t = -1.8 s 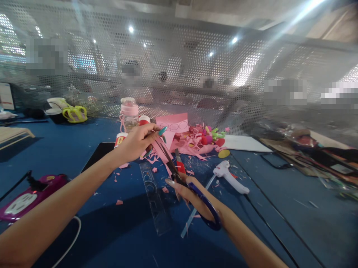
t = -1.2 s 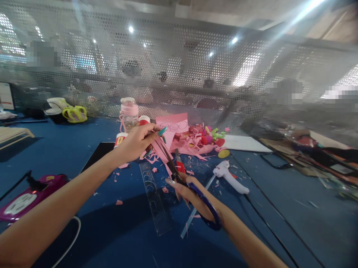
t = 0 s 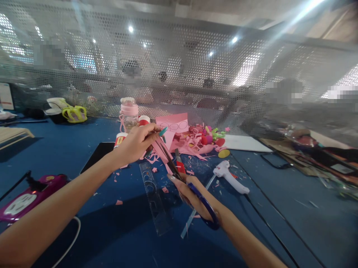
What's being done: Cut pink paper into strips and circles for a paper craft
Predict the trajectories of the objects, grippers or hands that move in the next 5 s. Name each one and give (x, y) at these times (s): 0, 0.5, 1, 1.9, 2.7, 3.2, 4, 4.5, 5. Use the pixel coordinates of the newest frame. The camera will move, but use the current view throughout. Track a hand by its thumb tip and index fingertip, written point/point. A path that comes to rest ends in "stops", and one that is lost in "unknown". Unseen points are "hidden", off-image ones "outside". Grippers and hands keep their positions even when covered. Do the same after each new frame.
blue-handled scissors: (187, 185) (187, 185) (187, 185) (187, 183) (187, 183) (187, 183) (192, 169) (192, 166) (197, 168)
pink paper strips: (162, 153) (162, 153) (162, 153) (163, 154) (163, 154) (163, 154) (167, 161) (168, 165) (170, 181)
left hand: (160, 134)/(162, 134) (160, 133)/(162, 135) (160, 133)/(162, 136) (160, 133)/(162, 135) (160, 133)/(161, 135) (160, 133)/(160, 136) (161, 144)/(162, 145) (168, 156)/(166, 157) (170, 171)/(168, 173)
right hand: (170, 177)/(177, 190) (171, 177)/(178, 190) (169, 177)/(180, 190) (170, 177)/(180, 190) (170, 175)/(181, 189) (171, 176)/(183, 188) (187, 168)/(191, 174) (191, 164)/(195, 160) (174, 174)/(173, 178)

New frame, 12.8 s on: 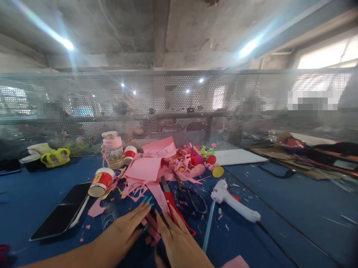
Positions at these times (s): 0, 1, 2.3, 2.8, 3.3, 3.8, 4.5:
pink paper strips: (152, 227) (152, 227) (152, 227) (152, 227) (152, 227) (152, 227) (147, 222)
plain pink paper sheet: (144, 169) (143, 163) (151, 123) (155, 151) (152, 157) stops
left hand: (139, 226)/(153, 209) (141, 180)/(149, 171) (138, 138)/(135, 119) (147, 152)/(146, 147) (139, 185)/(137, 169) (128, 161)/(128, 162) (136, 205)/(147, 189)
right hand: (156, 246)/(153, 216) (156, 235)/(161, 201) (163, 219)/(166, 197) (163, 218)/(165, 197) (163, 220)/(164, 198) (163, 221)/(162, 199) (164, 222)/(160, 200)

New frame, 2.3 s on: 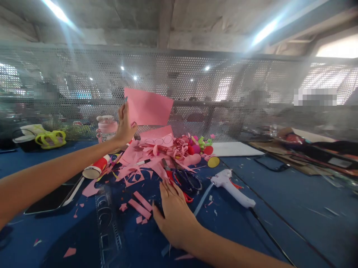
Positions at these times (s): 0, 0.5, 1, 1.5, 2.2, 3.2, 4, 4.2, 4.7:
pink paper strips: (141, 205) (141, 205) (141, 205) (141, 205) (139, 204) (133, 167) (130, 175) hidden hidden
plain pink paper sheet: (148, 107) (152, 137) (148, 143) stops
left hand: (135, 123)/(132, 103) (145, 139)/(143, 134) (134, 170)/(133, 155) (123, 146)/(123, 147) (130, 189)/(141, 174) (134, 169)/(137, 165) (126, 181)/(128, 172) (134, 170)/(134, 159) (165, 153)/(166, 153)
right hand: (155, 202)/(160, 182) (155, 202)/(159, 182) (155, 203)/(158, 183) (155, 204)/(156, 184) stops

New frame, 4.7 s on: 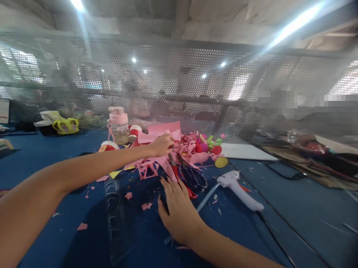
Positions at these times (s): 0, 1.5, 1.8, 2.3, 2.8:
plain pink paper sheet: (157, 137) (161, 135) (150, 115) (163, 127) hidden
left hand: (173, 148)/(174, 148) (152, 134)/(152, 135) (144, 121)/(146, 116) (156, 142)/(158, 138) unknown

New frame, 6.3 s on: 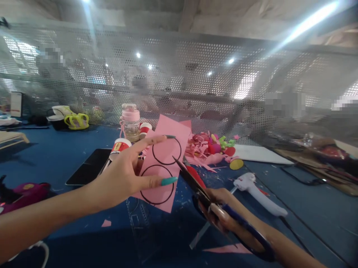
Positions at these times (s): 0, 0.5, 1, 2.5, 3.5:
blue-handled scissors: (215, 207) (213, 210) (213, 211) (205, 220) (216, 198)
pink paper with two drawn circles: (162, 164) (163, 167) hidden (167, 190) hidden
left hand: (167, 177)/(163, 138) (167, 184)/(170, 143) unknown
right hand: (204, 201)/(207, 212) (199, 218)/(208, 218) (197, 219)/(211, 218) (186, 233)/(206, 225) (210, 173)/(208, 205)

